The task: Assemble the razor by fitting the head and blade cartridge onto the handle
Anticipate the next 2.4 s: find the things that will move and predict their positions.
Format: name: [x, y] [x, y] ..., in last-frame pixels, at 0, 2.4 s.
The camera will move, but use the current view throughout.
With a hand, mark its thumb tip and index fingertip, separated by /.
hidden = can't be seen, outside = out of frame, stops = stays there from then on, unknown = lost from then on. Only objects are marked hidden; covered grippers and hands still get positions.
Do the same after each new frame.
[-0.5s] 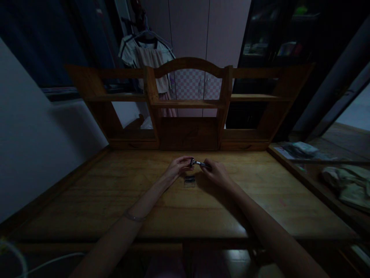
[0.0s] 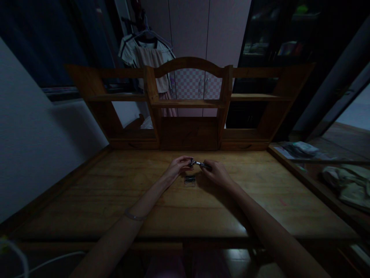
black and silver razor handle: [203, 165] [297, 176]
clear blade cartridge tray: [190, 181] [278, 186]
left hand: [190, 161]/[192, 159] [285, 195]/[273, 181]
right hand: [204, 168]/[204, 170] [296, 180]/[293, 180]

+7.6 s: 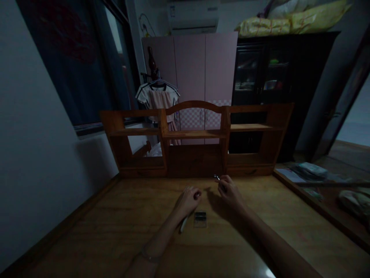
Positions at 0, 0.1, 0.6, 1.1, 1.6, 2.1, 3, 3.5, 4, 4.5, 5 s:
black and silver razor handle: [221, 182] [222, 183] [221, 187] [213, 197] [212, 203] [210, 201] [212, 196] stops
dark razor blade cartridge: [216, 176] [217, 175] [214, 179] [205, 192] [204, 194] [203, 196] [203, 191] stops
left hand: [198, 197]/[200, 195] [196, 198]/[200, 197] [196, 198]/[198, 194] [193, 194]/[194, 194] [194, 192]/[195, 191] [200, 189]/[202, 190] [202, 189]/[205, 189] stops
right hand: [220, 186]/[215, 183] [221, 186]/[217, 183] [219, 188]/[214, 185] [211, 202]/[210, 202] [209, 208]/[205, 200] [209, 203]/[212, 204] [210, 197]/[210, 198] stops

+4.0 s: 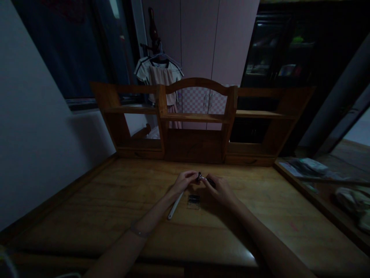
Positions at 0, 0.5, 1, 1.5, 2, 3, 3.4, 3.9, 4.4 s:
black and silver razor handle: [209, 181] [209, 180] [209, 181] [210, 180] [210, 181] [210, 180] [210, 179] [217, 173] [218, 174]
dark razor blade cartridge: [199, 176] [199, 176] [200, 176] [199, 176] [200, 176] [200, 174] [199, 174] [197, 190] hidden
left hand: [199, 174]/[201, 176] [198, 174]/[200, 174] [199, 175]/[201, 175] [198, 174]/[201, 176] [199, 174]/[202, 177] [198, 174]/[201, 174] [198, 173]/[200, 173] [197, 189]/[196, 188] [195, 205]/[194, 201]
right hand: [205, 181]/[206, 184] [205, 180]/[205, 184] [205, 180]/[206, 184] [205, 179]/[206, 184] [205, 180]/[206, 184] [205, 179]/[206, 183] [206, 178]/[206, 183] [216, 171]/[214, 178] [216, 172]/[214, 178]

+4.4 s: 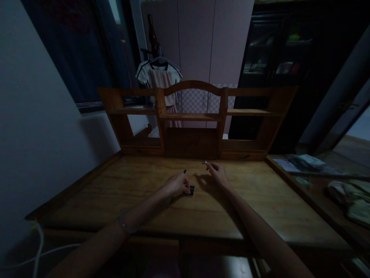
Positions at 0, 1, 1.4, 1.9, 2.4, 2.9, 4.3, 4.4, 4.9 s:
white toothbrush with dark bristles: [175, 189] [177, 186] [182, 177] [181, 177] [179, 176] [183, 165] [186, 165] stops
left hand: [190, 192]/[189, 189] [178, 185]/[175, 181] [182, 178]/[179, 178] [184, 176]/[181, 177] [184, 177]/[180, 175] [184, 166]/[185, 165] [186, 170]/[190, 163] stops
right hand: [209, 164]/[208, 170] [206, 166]/[205, 171] [204, 167]/[205, 172] [201, 168]/[202, 173] [202, 168]/[203, 173] [205, 165]/[204, 166] stops

